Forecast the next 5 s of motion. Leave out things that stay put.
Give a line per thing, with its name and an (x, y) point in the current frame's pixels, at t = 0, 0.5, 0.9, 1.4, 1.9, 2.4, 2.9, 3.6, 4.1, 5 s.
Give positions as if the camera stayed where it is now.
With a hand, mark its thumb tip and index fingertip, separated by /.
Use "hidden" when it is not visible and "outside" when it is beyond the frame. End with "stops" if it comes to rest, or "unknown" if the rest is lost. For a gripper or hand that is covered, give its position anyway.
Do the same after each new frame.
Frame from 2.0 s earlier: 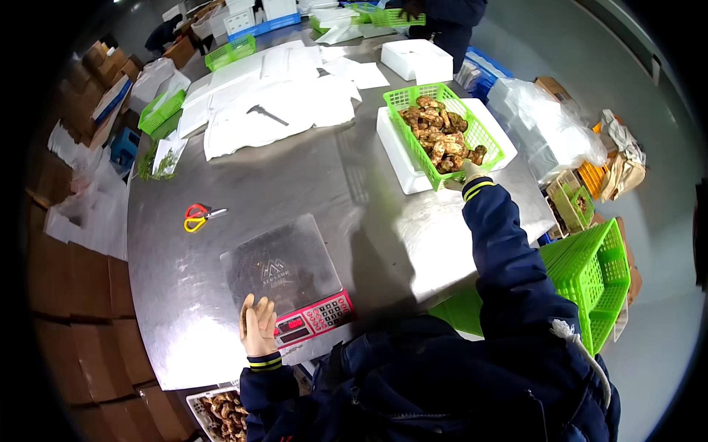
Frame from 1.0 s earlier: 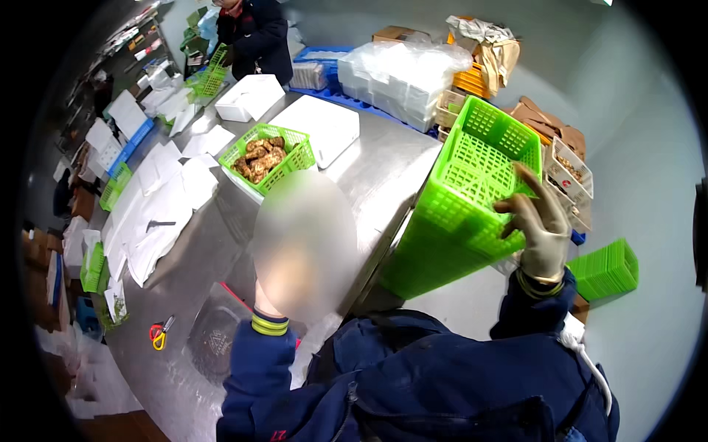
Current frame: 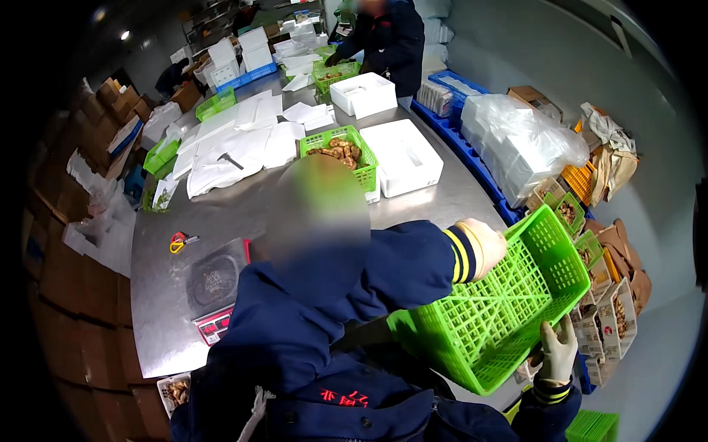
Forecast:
green plastic basket: (503, 298) (561, 215) (229, 200) (213, 277) (236, 267) (207, 281) stops
left hand: (485, 262)/(493, 235) (495, 219)/(488, 174) (215, 277)/(199, 262) (209, 310)/(204, 311) (224, 358)/(224, 356) (200, 324)/(199, 304) (228, 381)/(236, 372) (224, 425)/(225, 415) (223, 424)/(224, 416) (219, 438)/(221, 429)
right hand: (547, 324)/(559, 311) (617, 289)/(646, 258) (257, 267)/(258, 175) (238, 291)/(239, 277) (265, 253)/(264, 242) (188, 281)/(171, 299) (202, 375)/(203, 374) (204, 391)/(205, 387) (222, 384)/(213, 387) (214, 400)/(210, 391)

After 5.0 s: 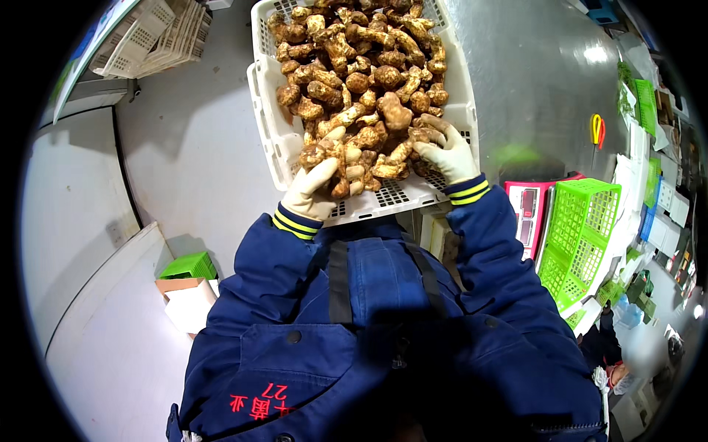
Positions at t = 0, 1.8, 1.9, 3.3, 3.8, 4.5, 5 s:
handful of brown mushrooms: (329, 164) (405, 179) (403, 182) (363, 163) (338, 145) (376, 145) (396, 146)
small brown mushroom: hidden hidden hidden (454, 169) (438, 171) (416, 176) (431, 181)
left hand: (335, 163)/(341, 134) (421, 192)/(428, 169) (419, 203)/(426, 178) (371, 165)/(384, 148) (341, 142)/(356, 129) (377, 139)/(400, 134) (396, 146)/(421, 136)
right hand: (415, 145)/(422, 119) (413, 225)/(402, 242) (411, 234)/(401, 250) (411, 202)/(416, 169) (428, 166)/(429, 167) (424, 171)/(417, 161) (425, 201)/(443, 187)

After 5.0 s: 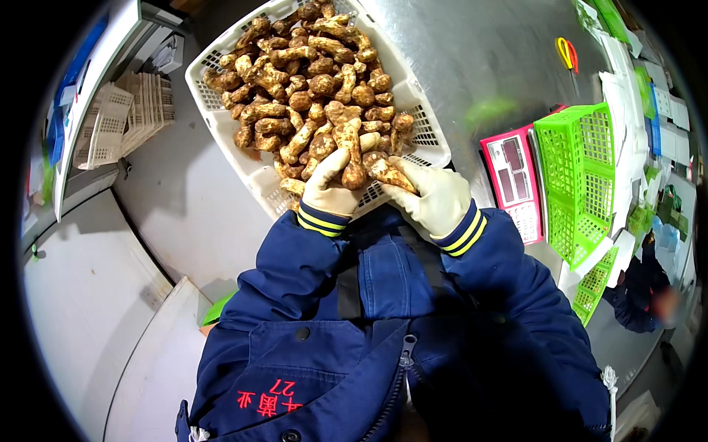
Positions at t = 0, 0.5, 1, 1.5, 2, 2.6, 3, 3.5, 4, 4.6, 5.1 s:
handful of brown mushrooms: (341, 152) (299, 153) (293, 176) (273, 199) (269, 201) (292, 189) (303, 178) (305, 188) (299, 177) (320, 172) (320, 178)
small brown mushroom: (387, 172) (416, 215) hidden hidden hidden hidden hidden hidden hidden hidden hidden
left hand: (338, 153)/(364, 132) (305, 157)/(311, 122) (304, 193)/(304, 140) (246, 196)/(276, 156) (267, 201)/(276, 166) (291, 184)/(296, 157) (310, 178)/(311, 151) (276, 194)/(322, 147) (273, 180)/(306, 144) (309, 174)/(320, 141) (282, 185)/(317, 152)
right hand: (388, 193)/(405, 172) (413, 221)/(413, 238) (411, 223)/(403, 226) (377, 163)/(368, 147) (385, 162)/(376, 145) (350, 132)/(348, 108) (342, 164)/(341, 133) (361, 101)/(361, 64) (367, 112)/(350, 112) (339, 156)/(334, 131) (362, 152)/(364, 120)

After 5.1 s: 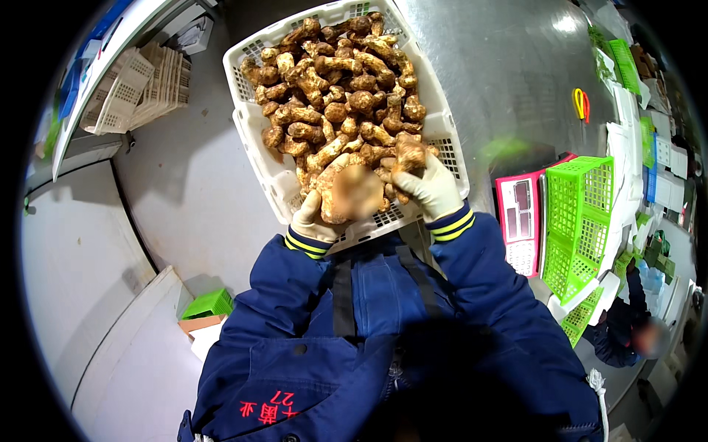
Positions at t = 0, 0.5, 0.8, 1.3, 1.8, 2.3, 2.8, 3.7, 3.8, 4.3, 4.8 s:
handful of brown mushrooms: (348, 191) (333, 206) (290, 196) (277, 189) (258, 199) (291, 177) (287, 166) (310, 185) (337, 178) (601, 231) (593, 198)
small round-capped mushroom: hidden hidden hidden hidden (379, 158) (435, 225) hidden hidden hidden hidden hidden
thick-stemmed brown mushroom: hidden hidden hidden hidden hidden hidden hidden (390, 163) (419, 165) (596, 248) (587, 244)
left hand: (312, 192)/(346, 165) (289, 204)/(333, 164) (245, 205)/(284, 161) (232, 199)/(266, 162) (214, 212)/(247, 165) (238, 179)/(288, 142) (235, 164)/(283, 126) (265, 181)/(310, 147) (281, 174)/(327, 144) (599, 252)/(614, 232) (563, 169)/(558, 154)
right hand: (396, 174)/(399, 143) (406, 165)/(411, 145) (389, 171)/(401, 161) (367, 181)/(355, 186) (366, 168)/(358, 156) (430, 235)/(415, 240) (422, 239)/(415, 242) (397, 175)/(378, 159) (426, 186)/(405, 166) (585, 255)/(596, 237) (606, 257)/(615, 243)

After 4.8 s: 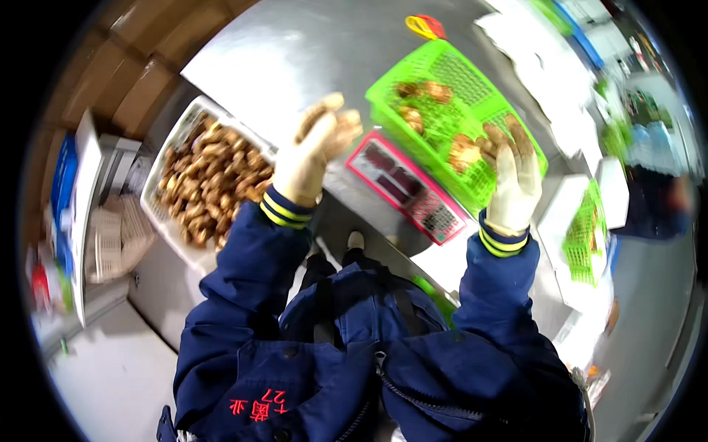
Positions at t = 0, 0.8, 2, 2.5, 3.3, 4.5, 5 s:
brown mushroom: hidden hidden (230, 172) (220, 201) (250, 179) hidden hidden
handful of long brown mushrooms: hidden hidden hidden hidden hidden (235, 243) (227, 271)
left hand: (327, 115)/(339, 102) (223, 287)/(232, 275) (221, 257)/(232, 245) (219, 248)/(230, 236) (226, 246)/(238, 235) (210, 239)/(224, 221) (204, 258)/(219, 244)
right hand: (505, 147)/(510, 122) (224, 211)/(216, 187) (229, 175)/(225, 159) (222, 206)/(221, 192) (247, 161)/(248, 153) (246, 230)/(248, 231) (233, 224)/(222, 190)

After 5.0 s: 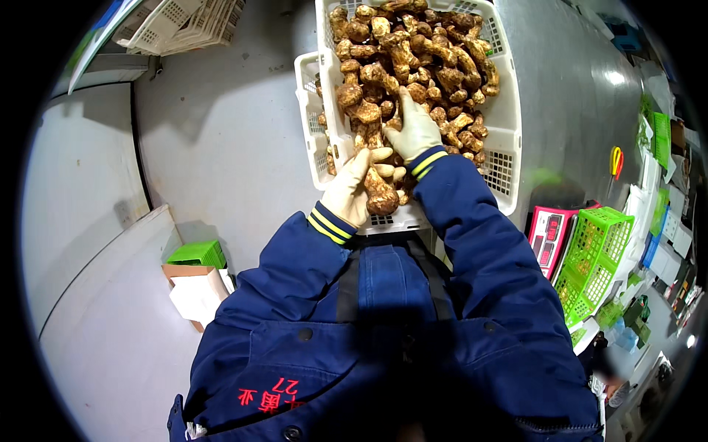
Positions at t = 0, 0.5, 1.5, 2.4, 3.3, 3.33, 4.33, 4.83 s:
handful of long brown mushrooms: (378, 191) (374, 195) (374, 208) (389, 207) (388, 201) (391, 198) (386, 199) (381, 197)
left hand: (362, 152)/(388, 151) (379, 158)/(390, 145) (365, 173)/(399, 174) (388, 174)/(407, 158) (384, 161)/(404, 147) (385, 160)/(406, 149) (377, 162)/(405, 157) (363, 162)/(392, 144)
right hand: (387, 130)/(409, 90) (432, 146)/(418, 136) (427, 112)/(446, 83) (441, 151)/(442, 140) (437, 159)/(436, 134) (431, 171)/(430, 142) (478, 145)/(467, 126) (424, 186)/(427, 160)

